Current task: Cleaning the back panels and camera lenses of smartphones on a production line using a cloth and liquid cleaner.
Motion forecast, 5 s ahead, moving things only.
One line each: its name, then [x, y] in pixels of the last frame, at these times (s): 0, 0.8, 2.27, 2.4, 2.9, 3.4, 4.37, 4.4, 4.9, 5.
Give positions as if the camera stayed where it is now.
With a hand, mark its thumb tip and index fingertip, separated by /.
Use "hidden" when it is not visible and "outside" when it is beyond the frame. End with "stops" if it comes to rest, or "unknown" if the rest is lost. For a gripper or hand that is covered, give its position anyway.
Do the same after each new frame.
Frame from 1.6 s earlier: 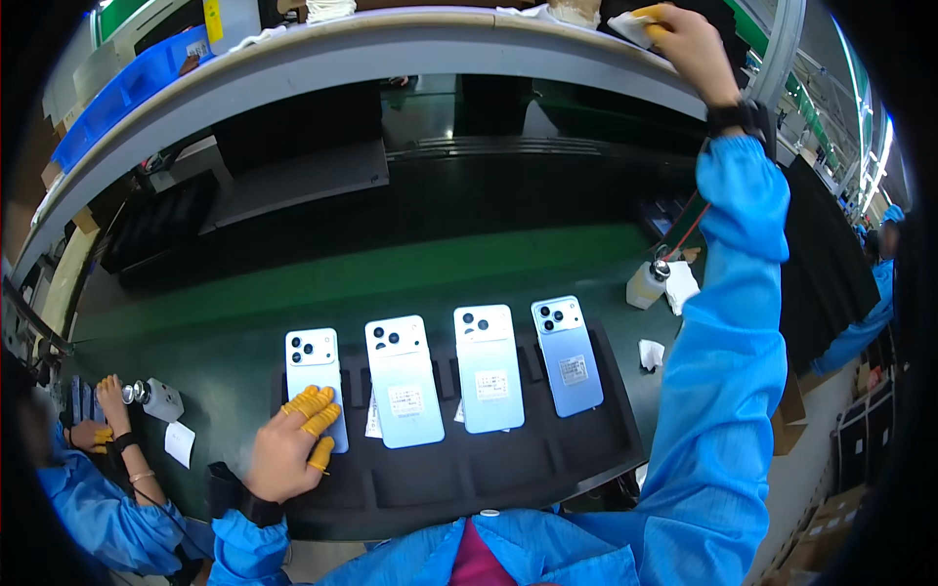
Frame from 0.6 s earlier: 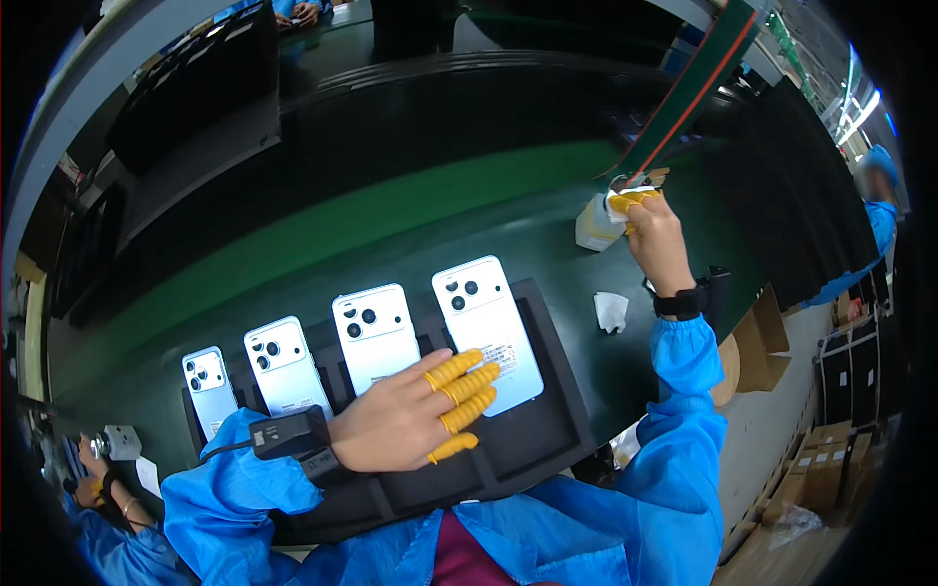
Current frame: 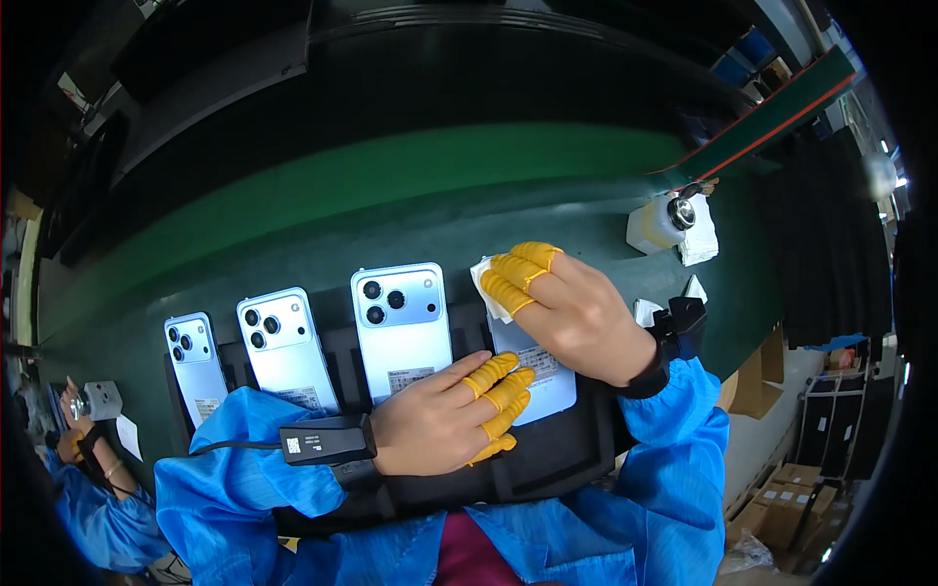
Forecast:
white cleaning cloth: [491, 289] [523, 299] [524, 331] [526, 297] [528, 309] [531, 318] [496, 325] [495, 321] [533, 316] [513, 313]
right hand: [521, 310]/[505, 291] [546, 324]/[544, 312] [557, 354]/[534, 327] [558, 324]/[534, 292] [560, 335]/[536, 306] [565, 342]/[537, 310] [531, 361]/[520, 339] [529, 354]/[523, 336] [561, 335]/[550, 314] [547, 340]/[537, 319]

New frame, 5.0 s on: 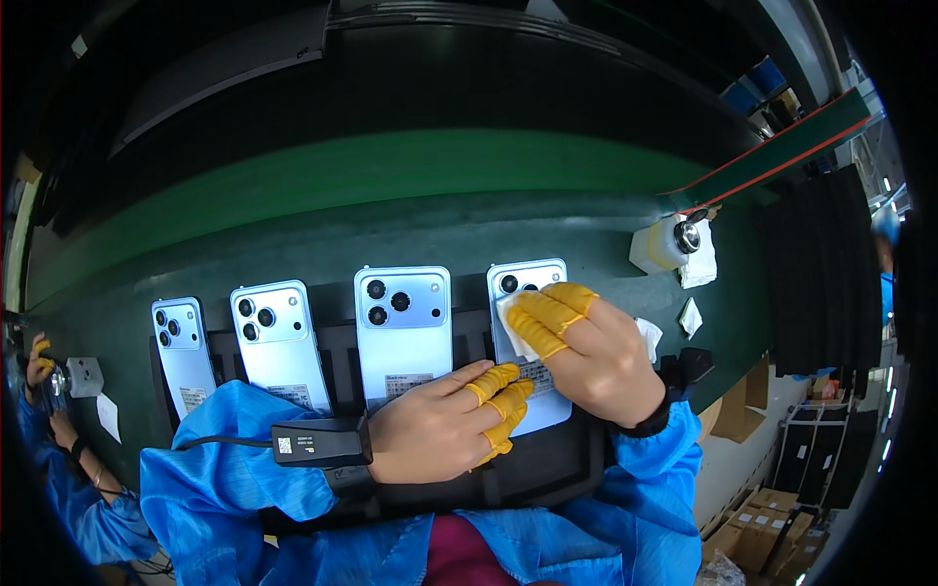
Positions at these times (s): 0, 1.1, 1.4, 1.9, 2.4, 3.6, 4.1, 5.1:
white cleaning cloth: [514, 324] [388, 292] [417, 309] [396, 325] [409, 340] [433, 303] [443, 365] [280, 313]
left hand: [498, 443]/[515, 414] [415, 454]/[437, 414] [391, 450]/[431, 416] [395, 448]/[426, 422] [396, 443]/[427, 421] [376, 459]/[394, 413] [380, 467]/[395, 416] [324, 454]/[348, 416]
right hand: [547, 354]/[539, 333] [418, 311]/[399, 297] [444, 330]/[428, 315] [426, 355]/[426, 350] [440, 358]/[438, 354] [454, 324]/[451, 319] [474, 375]/[456, 364] [313, 339]/[294, 326]

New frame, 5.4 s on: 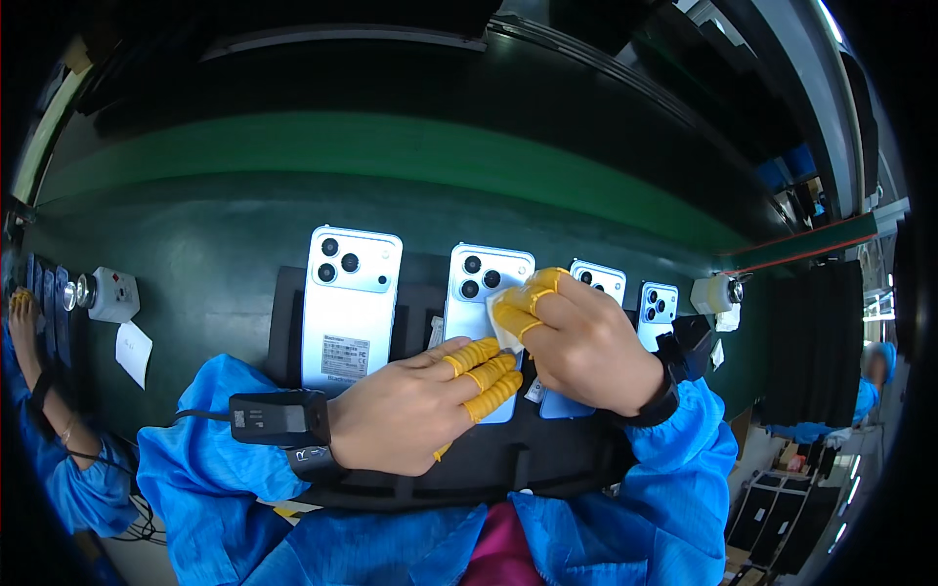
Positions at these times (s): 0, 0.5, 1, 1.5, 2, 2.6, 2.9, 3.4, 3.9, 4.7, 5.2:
white cleaning cloth: [503, 319] [517, 329] [355, 269] [333, 309] [400, 315] [472, 315] [463, 294] [452, 347] [455, 340] [480, 283] [490, 306]
left hand: [449, 426]/[481, 388] [446, 430]/[474, 392] [395, 422]/[416, 359] [363, 434]/[412, 366] [359, 439]/[416, 370] [342, 436]/[396, 380] [341, 434]/[393, 380] [343, 434]/[393, 379] [338, 440]/[392, 383] [386, 465]/[443, 423] [400, 474]/[446, 427]
right hand: [532, 349]/[521, 330] [546, 351]/[543, 340] [411, 261]/[393, 254] [409, 326]/[392, 311] [483, 339]/[464, 318] [516, 355]/[489, 330] [494, 345]/[474, 313] [495, 395]/[470, 365] [494, 397]/[475, 370] [520, 320]/[509, 294] [516, 354]/[521, 352]

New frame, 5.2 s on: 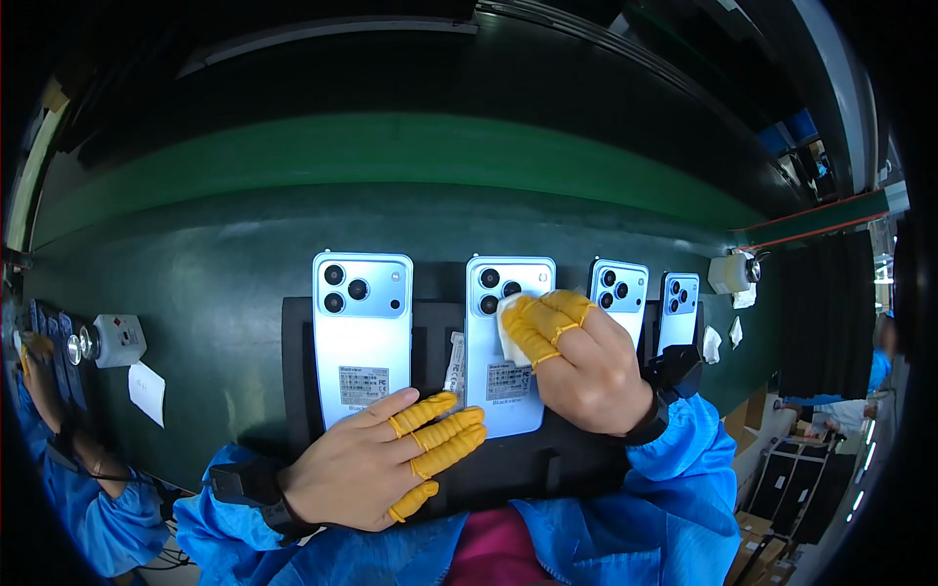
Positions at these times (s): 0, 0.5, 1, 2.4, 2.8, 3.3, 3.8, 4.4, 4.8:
white cleaning cloth: [511, 328] [476, 370] [477, 370] hidden hidden hidden hidden hidden hidden
left hand: [430, 487]/[472, 436] [406, 502]/[473, 438] [414, 495]/[478, 431] [390, 440]/[463, 399] [393, 445]/[466, 405] [409, 478]/[476, 427] [420, 493]/[484, 431] [428, 466]/[441, 398] [407, 448]/[418, 365]
right hand: [537, 357]/[542, 356] [533, 382]/[502, 358] [531, 377]/[510, 363] [790, 252]/[801, 209] [709, 323]/[715, 303] [713, 356]/[730, 302] [720, 348]/[718, 336] [718, 359]/[718, 337] [715, 358]/[717, 335]

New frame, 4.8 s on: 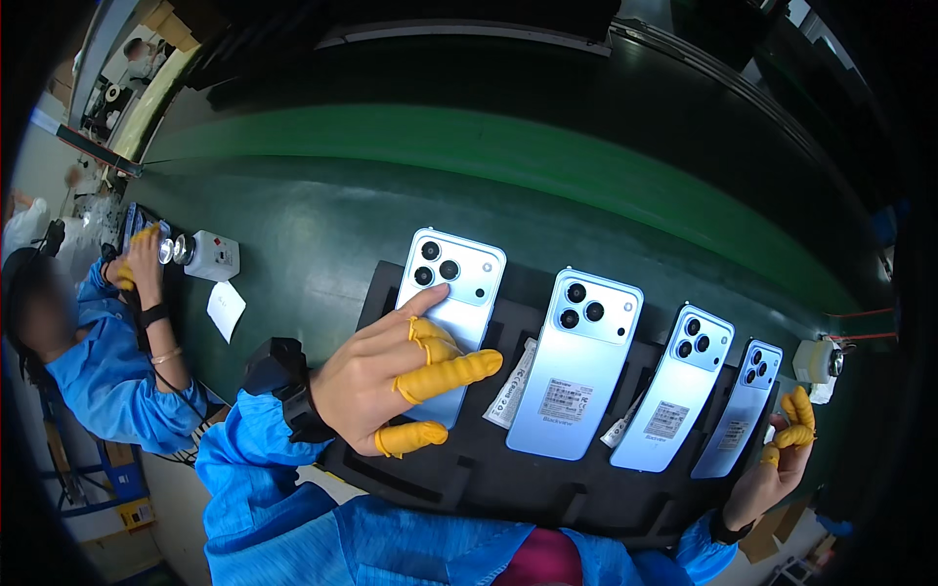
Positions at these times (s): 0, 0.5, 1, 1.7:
left hand: [447, 432]/[487, 359] [428, 437]/[477, 371] [435, 432]/[469, 384] [443, 409]/[469, 370]
right hand: [770, 450]/[780, 426] [773, 443]/[791, 402] [771, 442]/[782, 413] [774, 441]/[788, 404]

